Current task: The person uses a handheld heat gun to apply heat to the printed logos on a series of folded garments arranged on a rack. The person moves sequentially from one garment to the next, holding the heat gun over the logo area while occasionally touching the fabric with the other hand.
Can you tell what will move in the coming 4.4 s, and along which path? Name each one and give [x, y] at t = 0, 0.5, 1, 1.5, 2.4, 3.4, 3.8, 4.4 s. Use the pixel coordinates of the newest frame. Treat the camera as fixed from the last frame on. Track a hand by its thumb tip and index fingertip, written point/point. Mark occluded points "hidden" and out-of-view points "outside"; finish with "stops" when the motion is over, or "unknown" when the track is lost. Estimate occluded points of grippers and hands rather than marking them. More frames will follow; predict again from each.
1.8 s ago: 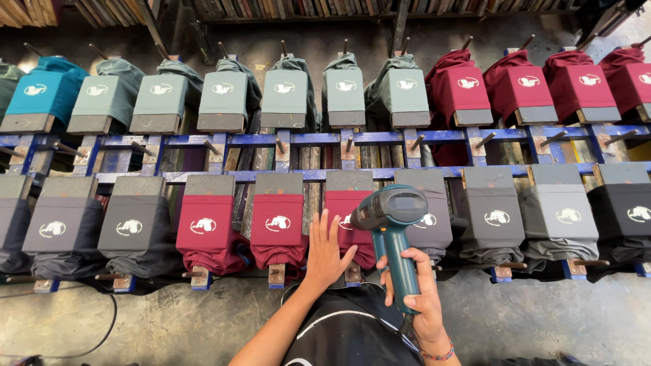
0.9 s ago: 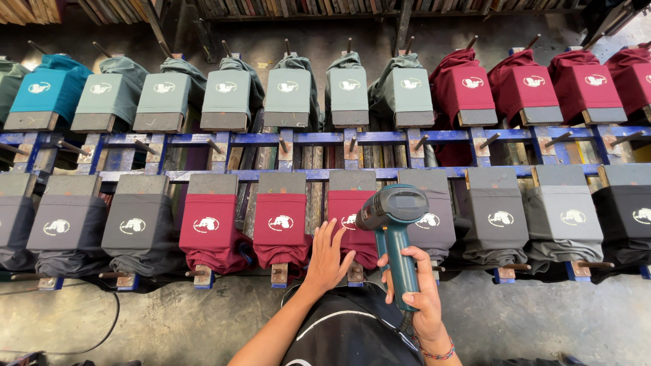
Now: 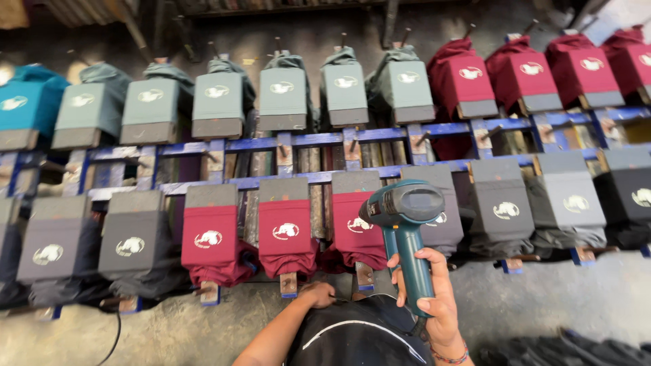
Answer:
teal heat gun: [405, 227] [498, 229] [558, 223] [547, 220] [545, 211] [547, 221] [548, 225] [543, 226]
left hand: [335, 300]/[332, 301] [326, 297]/[332, 290] [493, 292]/[477, 295] [450, 233]/[442, 229] [458, 231]/[429, 201] [458, 233]/[430, 204] [451, 238]/[431, 217] [558, 264]/[532, 231]
right hand: [421, 297]/[415, 256] [518, 300]/[509, 259] [610, 289]/[575, 251] [594, 284]/[561, 246] [584, 273]/[555, 236] [587, 288]/[557, 248] [592, 295]/[560, 256] [586, 298]/[556, 256]

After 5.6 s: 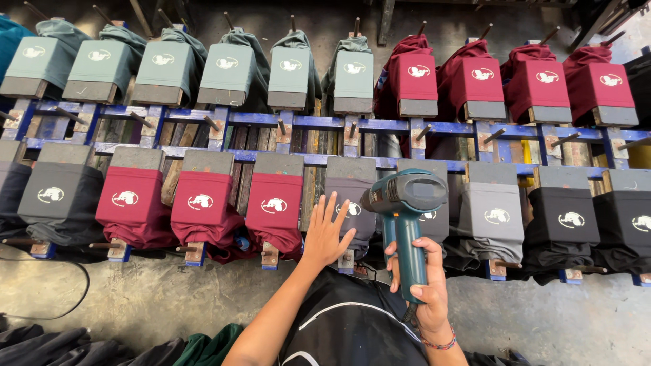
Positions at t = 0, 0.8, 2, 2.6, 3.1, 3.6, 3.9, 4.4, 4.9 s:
teal heat gun: [406, 216] [395, 215] [472, 227] [553, 232] [565, 221] [547, 221] [539, 226] [546, 227] [537, 229]
left hand: [353, 228]/[348, 199] [345, 239]/[331, 211] [372, 225]/[375, 217] [445, 228]/[441, 199] [444, 232]/[441, 206] [435, 238]/[417, 211] [433, 240]/[416, 212] [432, 242]/[397, 221] [431, 245]/[401, 239]
right hand: [414, 284]/[413, 246] [407, 286]/[404, 247] [469, 294]/[476, 259] [577, 301]/[557, 260] [595, 293]/[568, 252] [585, 293]/[555, 254] [578, 300]/[551, 260] [579, 301]/[553, 260] [570, 304]/[546, 262]

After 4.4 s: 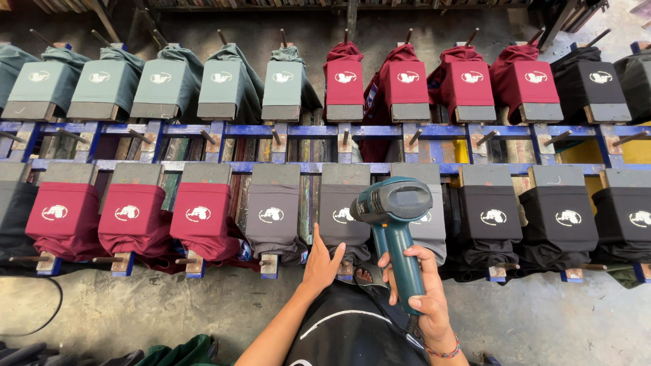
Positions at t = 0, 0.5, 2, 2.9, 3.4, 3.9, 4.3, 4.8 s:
teal heat gun: [394, 224] [387, 226] [385, 225] [396, 221] [377, 215] [450, 224] [530, 228] [524, 213]
left hand: [342, 244]/[315, 225] [341, 247]/[323, 243] [357, 243]/[360, 219] [348, 236]/[342, 210] [334, 242]/[327, 216] [377, 226]/[375, 228] [433, 232]/[423, 204] [434, 235]/[428, 209]
right hand: [413, 295]/[404, 256] [406, 298]/[397, 258] [402, 298]/[395, 255] [408, 293]/[405, 253] [387, 286]/[385, 249] [459, 292]/[456, 255] [560, 300]/[542, 259] [555, 280]/[531, 243]

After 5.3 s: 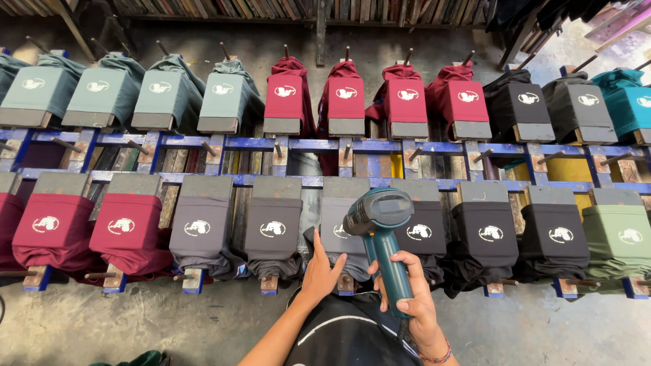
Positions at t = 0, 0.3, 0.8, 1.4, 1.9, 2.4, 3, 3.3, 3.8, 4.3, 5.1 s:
teal heat gun: [382, 232] [387, 233] [383, 236] [386, 238] [387, 233] [412, 235] [393, 233] [385, 230] [390, 223] [487, 239] [547, 237]
left hand: [345, 257]/[315, 230] [343, 254]/[319, 231] [342, 254]/[321, 233] [343, 253]/[322, 233] [342, 254]/[322, 234] [358, 251]/[348, 222] [346, 268]/[335, 238] [328, 285]/[323, 265] [344, 307]/[348, 303] [315, 310]/[321, 296] [433, 300]/[411, 298]
right hand: [400, 301]/[390, 262] [402, 300]/[394, 262] [401, 303]/[391, 266] [401, 306]/[394, 267] [401, 305]/[395, 265] [424, 305]/[420, 264] [413, 302]/[405, 263] [406, 299]/[396, 260] [413, 293]/[402, 257] [496, 309]/[492, 272] [609, 304]/[559, 235]

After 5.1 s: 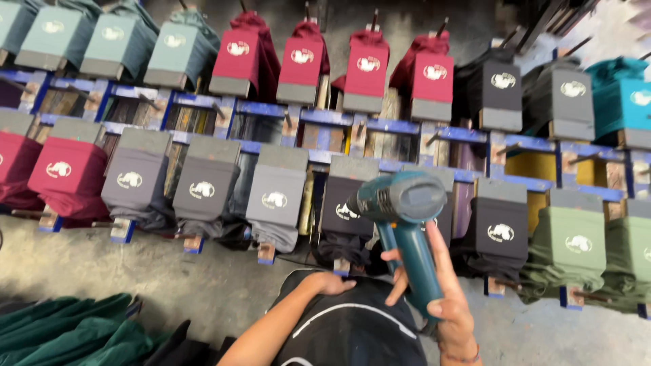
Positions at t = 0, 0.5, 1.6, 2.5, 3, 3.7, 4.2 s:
teal heat gun: [405, 222] [417, 226] [415, 243] [416, 243] [412, 245] stops
left hand: [358, 279]/[343, 275] [339, 228]/[326, 212] [362, 231]/[352, 200] [367, 253]/[357, 263] [372, 255]/[351, 268] stops
right hand: [431, 297]/[428, 222] [429, 301]/[411, 268] [418, 302]/[405, 258] [417, 302]/[408, 254] [413, 307]/[406, 258] [413, 311]/[402, 261] [412, 311]/[405, 264]

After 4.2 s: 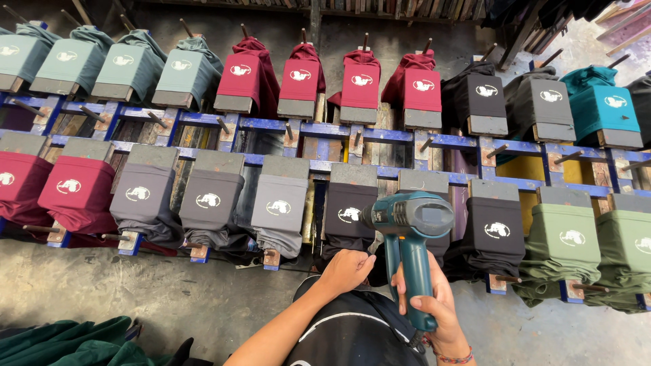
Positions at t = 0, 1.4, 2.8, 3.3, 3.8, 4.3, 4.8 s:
teal heat gun: [411, 239] [418, 235] [490, 240] [534, 234] [520, 228] [519, 237] [518, 245]
left hand: [372, 258]/[352, 270] [356, 235]/[350, 208] [415, 244]/[412, 222] [436, 245]/[421, 216] [430, 246]/[396, 218] [427, 247]/[397, 223] [420, 249]/[398, 233]
right hand: [414, 296]/[405, 254] [416, 288]/[409, 249] [488, 291]/[476, 255] [548, 293]/[520, 244] [534, 287]/[507, 239] [534, 298]/[505, 245] [533, 304]/[511, 246]

